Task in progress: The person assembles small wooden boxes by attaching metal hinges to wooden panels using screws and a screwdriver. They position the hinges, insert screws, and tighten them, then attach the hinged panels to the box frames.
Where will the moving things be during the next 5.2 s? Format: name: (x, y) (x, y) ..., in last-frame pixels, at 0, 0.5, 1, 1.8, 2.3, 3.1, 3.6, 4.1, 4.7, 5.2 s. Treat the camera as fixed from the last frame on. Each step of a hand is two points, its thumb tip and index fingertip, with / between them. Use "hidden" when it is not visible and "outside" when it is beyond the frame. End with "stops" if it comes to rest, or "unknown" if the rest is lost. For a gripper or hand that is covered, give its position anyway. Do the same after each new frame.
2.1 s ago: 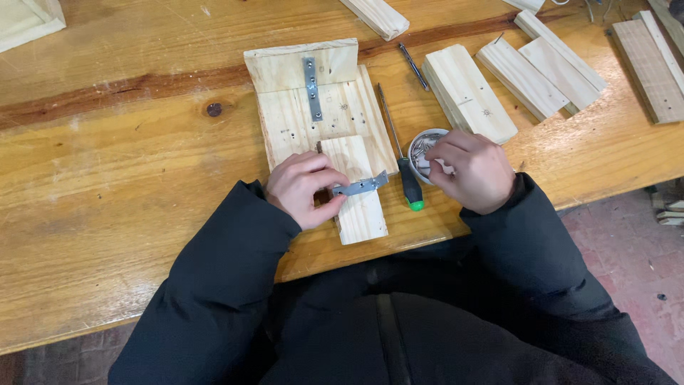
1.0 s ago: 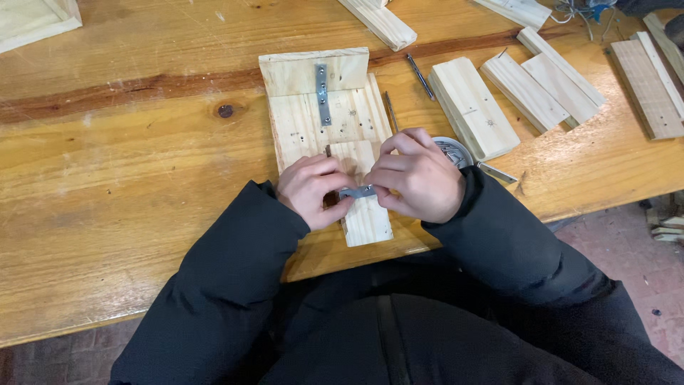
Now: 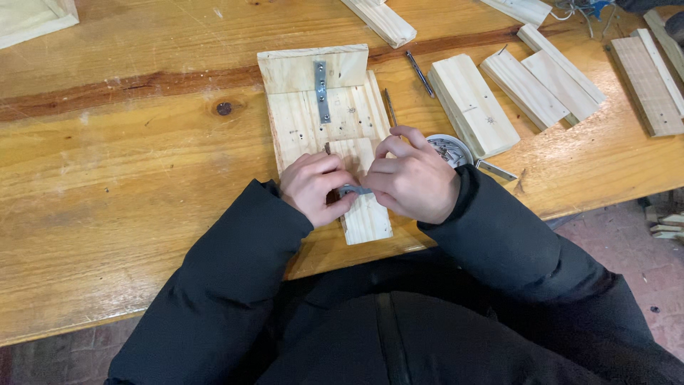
green and black screwdriver: (391, 111) (391, 111) (410, 168) (465, 133) (461, 153) (445, 147) (444, 154) (447, 156) (441, 156) (430, 137)
left hand: (356, 192)/(352, 187) (357, 192)/(357, 186) (355, 191)/(360, 189) (357, 190)/(365, 186) stops
right hand: (371, 180)/(379, 187) (369, 179)/(376, 160) (421, 188)/(404, 188) (464, 151)/(484, 128) (483, 150)/(569, 122) (472, 147)/(533, 112) (470, 156)/(528, 124) (476, 164)/(537, 129) (470, 162)/(526, 129) (451, 140)/(502, 81)

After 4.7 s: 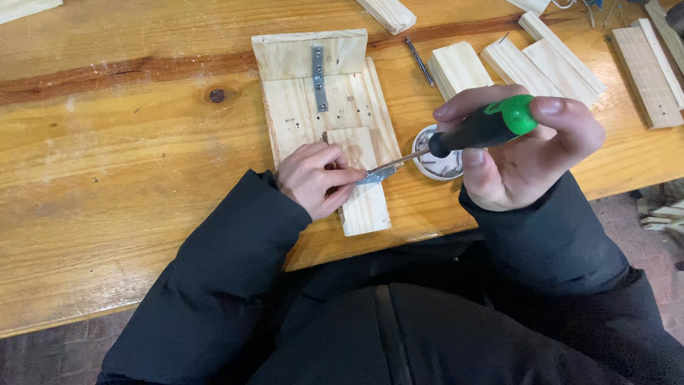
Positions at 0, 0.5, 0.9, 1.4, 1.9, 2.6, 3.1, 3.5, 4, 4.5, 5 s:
green and black screwdriver: (441, 144) (430, 124) (428, 128) (424, 134) (422, 128) (419, 138) (418, 142) (418, 145) (411, 148) (405, 151) (404, 156)
right hand: (472, 150)/(533, 114) (452, 127)/(509, 62) (442, 123)/(507, 63) (445, 130)/(505, 76) (454, 121)/(494, 65) (431, 136)/(488, 90) (441, 145)/(488, 103) (439, 143)/(485, 106) (432, 146)/(480, 112) (423, 155)/(460, 119) (413, 158)/(459, 123)

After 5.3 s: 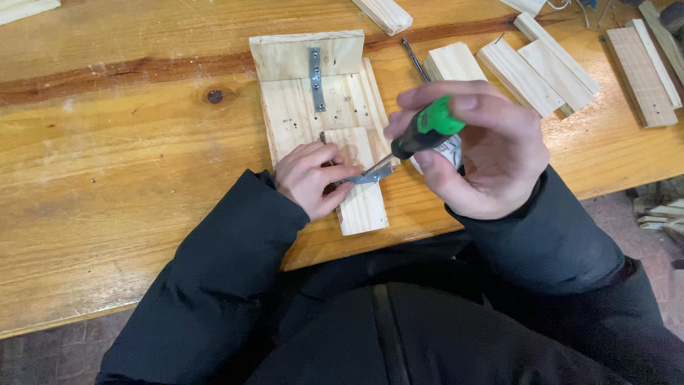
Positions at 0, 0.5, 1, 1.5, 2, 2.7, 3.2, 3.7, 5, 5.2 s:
green and black screwdriver: (404, 147) (398, 152) (397, 151) (402, 146) (450, 120) (409, 165) (408, 164) stops
right hand: (422, 155)/(454, 110) (416, 156)/(449, 117) (414, 158)/(442, 116) (405, 155)/(444, 114) (445, 130)/(485, 119) (405, 193)/(409, 183) (400, 201)/(409, 181) (433, 159)/(434, 152) (428, 151)/(430, 144) (427, 151)/(432, 146)

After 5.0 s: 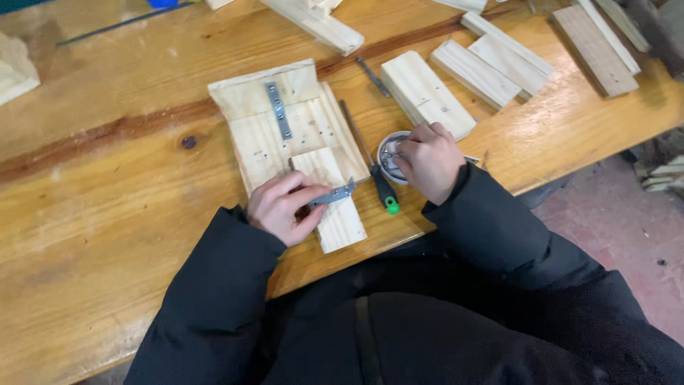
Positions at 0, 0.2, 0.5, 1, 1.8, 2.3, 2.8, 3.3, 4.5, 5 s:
small metal screw: hidden hidden hidden hidden (351, 185) (337, 197) (329, 201) (317, 197) hidden (305, 199)
left hand: (324, 206)/(327, 194) (325, 206)/(328, 194) (324, 205)/(328, 194) (325, 205)/(329, 193) (326, 204)/(328, 193) (329, 204)/(328, 194) (323, 199)/(325, 201) (318, 197)/(318, 194) (307, 207)/(299, 203) (307, 208)/(308, 197)
right hand: (398, 159)/(399, 152) (398, 159)/(402, 153) (401, 153)/(403, 155) (397, 159)/(400, 156) (353, 175)/(352, 180) (341, 193)/(335, 181) (329, 198)/(320, 192) (323, 190)/(318, 189) (303, 202)/(298, 189) (306, 200)/(313, 203)

